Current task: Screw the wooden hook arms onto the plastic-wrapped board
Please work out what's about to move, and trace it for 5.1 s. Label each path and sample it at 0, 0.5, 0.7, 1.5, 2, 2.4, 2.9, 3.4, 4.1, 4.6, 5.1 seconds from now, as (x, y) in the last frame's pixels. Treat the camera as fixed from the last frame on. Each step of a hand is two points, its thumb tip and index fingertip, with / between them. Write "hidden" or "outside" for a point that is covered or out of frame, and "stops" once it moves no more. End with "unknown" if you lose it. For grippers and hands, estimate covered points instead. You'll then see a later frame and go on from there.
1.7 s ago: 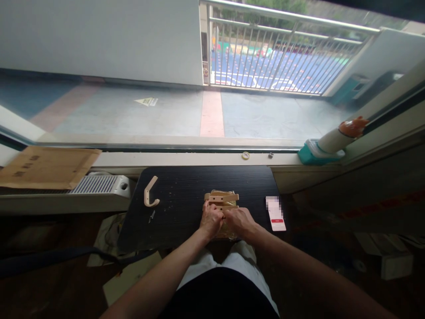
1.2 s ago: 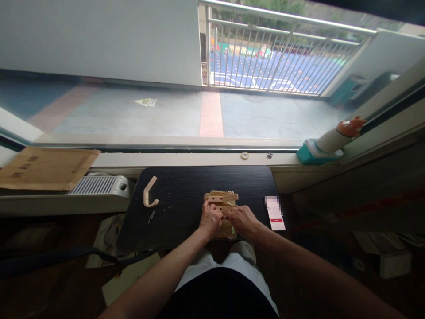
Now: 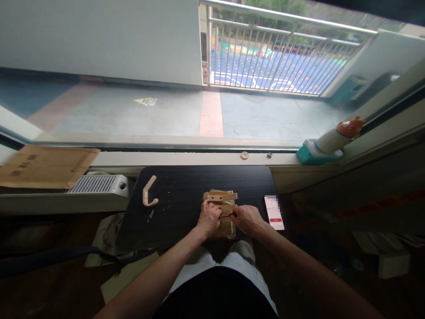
right hand: (233, 215)/(236, 218) (230, 216)/(232, 219) (228, 216)/(231, 219) (230, 215)/(229, 219) (230, 214)/(231, 219) (226, 218)/(224, 221) (222, 218)/(222, 221) (227, 217)/(224, 217) stops

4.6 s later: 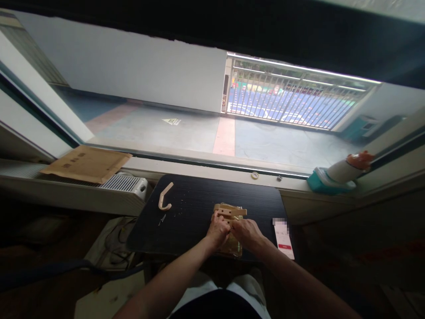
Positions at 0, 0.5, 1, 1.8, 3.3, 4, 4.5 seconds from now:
small dark-handled screwdriver: (232, 228) (232, 228) hidden hidden (236, 228) (239, 232) (240, 244)
right hand: (234, 227)/(233, 232) (234, 229)/(234, 233) (232, 231)/(232, 234) (232, 231)/(231, 234) (236, 227)/(237, 232) (245, 234)/(241, 231) (248, 250)/(244, 245)

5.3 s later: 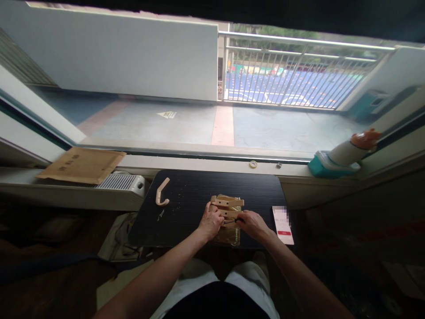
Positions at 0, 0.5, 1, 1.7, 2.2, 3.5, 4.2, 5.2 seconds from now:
right hand: (239, 221)/(239, 224) (242, 221)/(240, 222) (238, 221)/(237, 223) (235, 219)/(233, 221) (231, 218)/(230, 222) stops

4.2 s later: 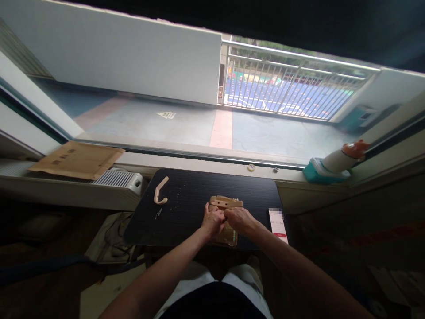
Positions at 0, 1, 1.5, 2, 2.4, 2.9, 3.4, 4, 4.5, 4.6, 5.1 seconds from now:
left hand: (224, 223)/(225, 222) (224, 222)/(225, 222) (223, 223)/(226, 221) (222, 223)/(224, 221) (218, 222)/(222, 216) (217, 224)/(219, 221) (216, 220)/(220, 217) (221, 223)/(223, 223) stops

